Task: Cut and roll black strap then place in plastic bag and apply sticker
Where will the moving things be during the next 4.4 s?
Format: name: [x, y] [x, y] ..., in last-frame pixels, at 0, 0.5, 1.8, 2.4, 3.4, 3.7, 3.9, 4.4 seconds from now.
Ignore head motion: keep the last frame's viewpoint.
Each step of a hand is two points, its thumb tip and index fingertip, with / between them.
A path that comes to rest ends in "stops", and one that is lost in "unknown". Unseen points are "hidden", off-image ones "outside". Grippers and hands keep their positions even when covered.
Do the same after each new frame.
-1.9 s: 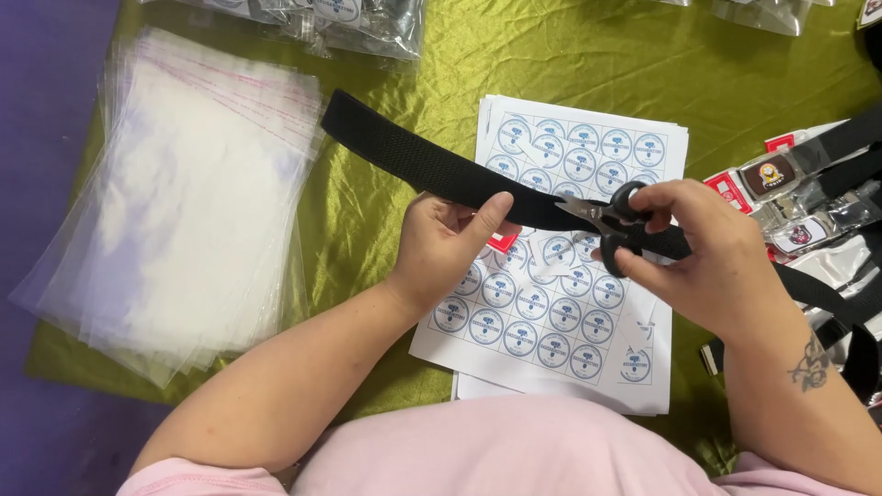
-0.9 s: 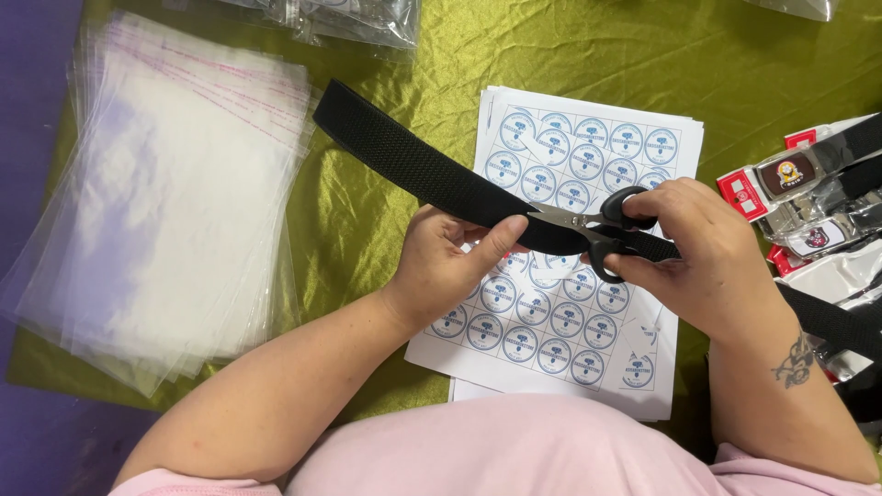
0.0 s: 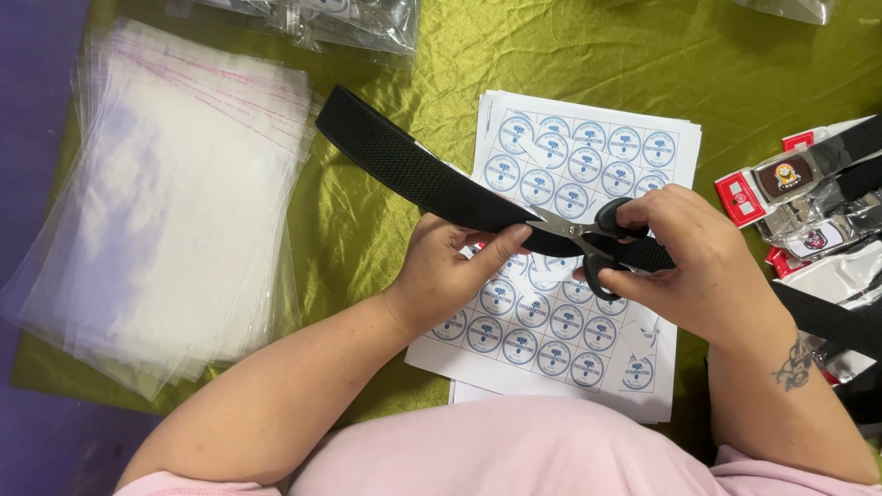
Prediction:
black webbing belt with buckle: [462, 200] [460, 200] [463, 195] [502, 204] [462, 206] [450, 190] stops
black-handled scissors: [580, 234] [589, 231] [610, 217] [627, 207] [625, 216] [602, 227] stops
left hand: [524, 236]/[529, 247] [525, 237]/[531, 248] [521, 228]/[524, 240] [488, 195]/[489, 210] [523, 236]/[527, 254] [517, 223]/[524, 254] stops
right hand: [600, 269]/[625, 226] [612, 256]/[633, 227] [629, 245]/[650, 215] [610, 239]/[637, 221] [623, 246]/[668, 205] [618, 261]/[654, 212] [611, 261]/[649, 214] [623, 247]/[648, 220]

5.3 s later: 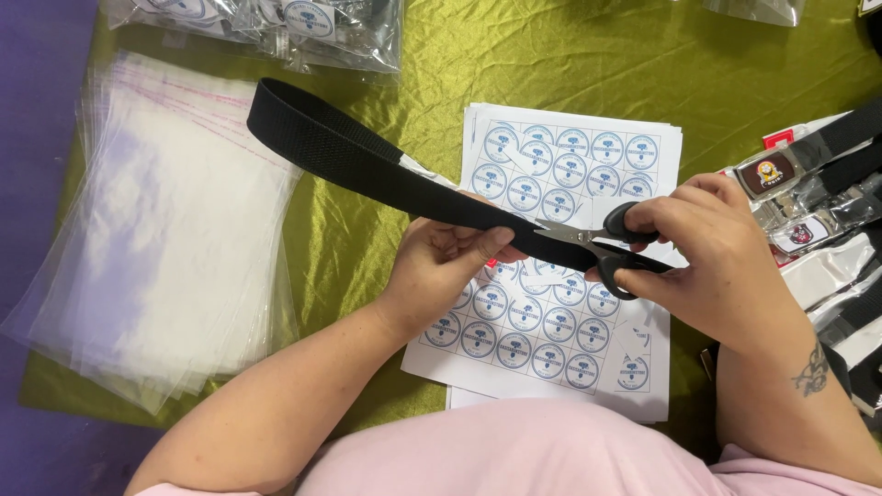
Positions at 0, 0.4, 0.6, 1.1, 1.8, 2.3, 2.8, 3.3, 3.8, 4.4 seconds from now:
black webbing belt with buckle: [434, 201] [439, 194] [436, 190] [403, 221] [380, 188] [372, 197] [363, 245] [354, 286] [325, 235] [301, 211]
black-handled scissors: [590, 240] [646, 218] [650, 227] [620, 234] [737, 199] [722, 183] [701, 212] [619, 223] [632, 224] [597, 239]
left hand: [507, 235]/[509, 247] [496, 221]/[504, 236] [483, 207]/[488, 237] [511, 231]/[513, 232] [419, 182]/[454, 205] [431, 186]/[472, 216] [496, 232]/[495, 217] [529, 259]/[510, 260] [514, 249]/[513, 254] [507, 252]/[497, 251]
right hand: [613, 264]/[634, 229] [623, 251]/[661, 233] [638, 265]/[663, 239] [601, 268]/[636, 243] [721, 242]/[746, 209] [665, 231]/[692, 199] [639, 260]/[672, 214] [572, 268]/[598, 235] [574, 257]/[598, 233] [582, 279]/[614, 251]

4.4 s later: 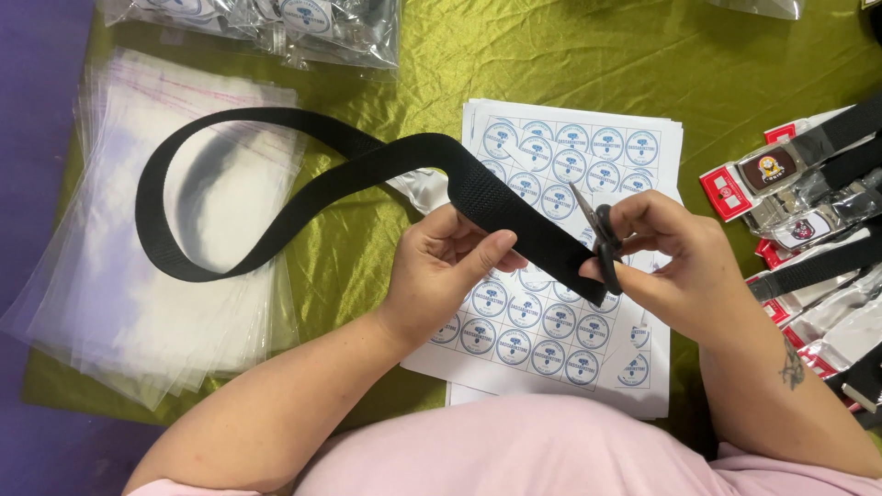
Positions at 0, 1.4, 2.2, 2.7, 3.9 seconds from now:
black-handled scissors: [599, 231] [604, 234] [641, 220] [604, 235] [597, 249]
left hand: [509, 244]/[499, 243] [512, 251]/[510, 234] [482, 212]/[476, 221] [518, 251]/[512, 250] [521, 257]/[522, 246]
right hand: [584, 271]/[616, 242] [613, 265]/[638, 246] [604, 254]/[630, 228] [600, 298]/[637, 230] [615, 280]/[643, 251]

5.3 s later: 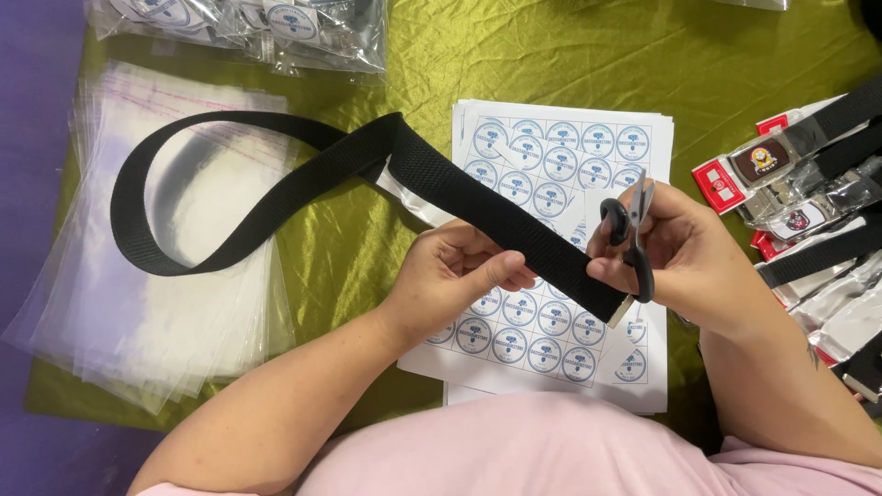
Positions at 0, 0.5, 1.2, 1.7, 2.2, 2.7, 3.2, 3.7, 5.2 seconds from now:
black webbing belt with buckle: [289, 194] [301, 192] [303, 207] [353, 258] [560, 221] [529, 230] [580, 241] [656, 170] [552, 231]
black-handled scissors: [633, 234] [622, 204] [644, 217] stops
left hand: [520, 263]/[505, 274] [524, 269]/[507, 283] [508, 257]/[495, 240] [506, 258]/[524, 219] [518, 252]/[518, 192] [506, 236]/[510, 204] [522, 262]/[528, 228] [527, 268]/[541, 267] [534, 281]/[531, 232]
right hand: [593, 270]/[623, 241] [654, 233]/[666, 192] [607, 286]/[592, 276] [725, 245]/[754, 221] [536, 258]/[552, 268] [538, 255]/[527, 263] [586, 215]/[595, 222] [703, 138]/[734, 140] [571, 270]/[551, 278]

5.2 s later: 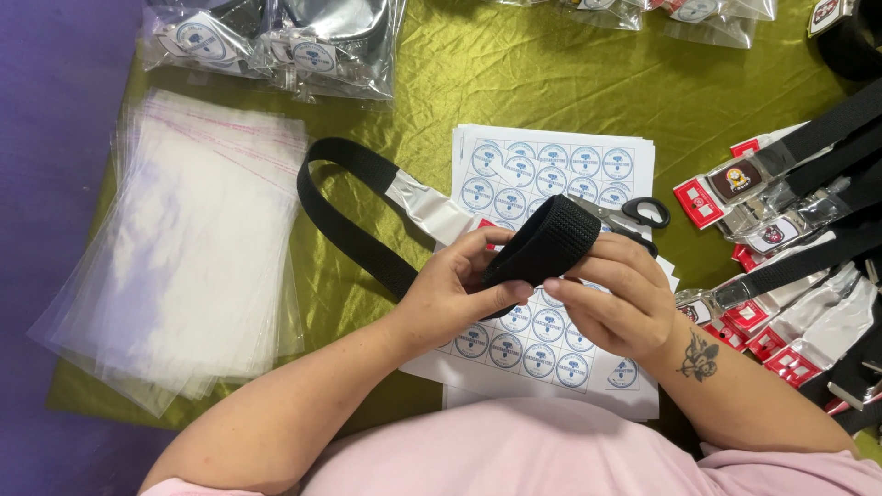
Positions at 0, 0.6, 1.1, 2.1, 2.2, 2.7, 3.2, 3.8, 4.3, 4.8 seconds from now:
black webbing belt with buckle: [544, 244] [599, 218] [543, 245] [562, 259] [542, 268] [577, 275] [792, 191] [623, 208] [542, 246] [547, 226]
left hand: [529, 291]/[526, 246] [526, 292]/[536, 296] [532, 283]/[537, 256] [522, 282]/[544, 272] [530, 300]/[543, 264] [524, 309]/[531, 245] [447, 195]/[452, 170] [522, 303]/[520, 304] [528, 283]/[537, 289] [528, 278]/[541, 278]
right hand: [562, 279]/[544, 286] [632, 187]/[658, 176] [572, 234]/[558, 236] [606, 219]/[580, 179] [582, 234]/[547, 197] [574, 221]/[561, 209] [867, 133]/[852, 113] [665, 171]/[690, 135] [532, 274]/[505, 251] [532, 302]/[516, 289]

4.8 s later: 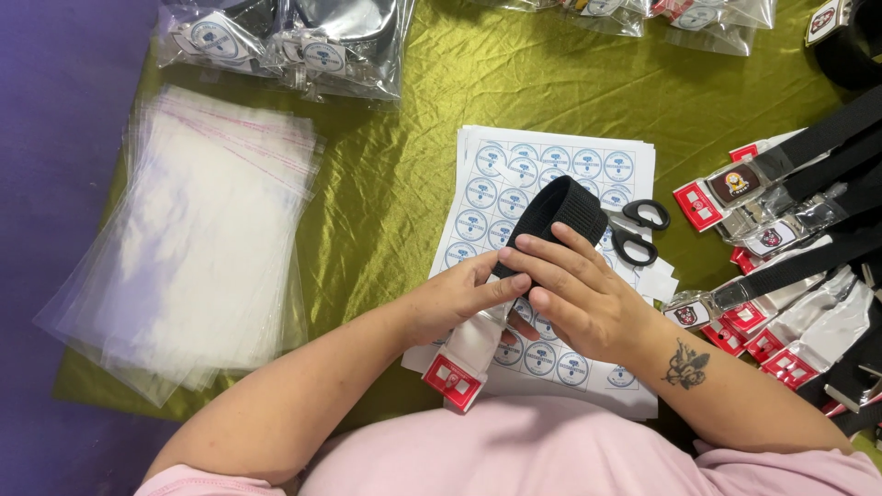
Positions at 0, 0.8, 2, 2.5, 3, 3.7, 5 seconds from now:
black webbing belt with buckle: [551, 227] [559, 228] [495, 236] [505, 201] [497, 210] [505, 219] [550, 178]
left hand: [531, 280]/[544, 279] [513, 266]/[548, 272] [473, 227]/[473, 175] [480, 222]/[495, 181] [485, 229]/[498, 199] [501, 248]/[502, 200] [326, 274]/[294, 226]
right hand: [535, 303]/[521, 289] [578, 350]/[781, 234] [529, 262]/[510, 219] [528, 237]/[529, 226] [505, 262]/[498, 256] [513, 262]/[516, 195] [541, 225]/[558, 213]

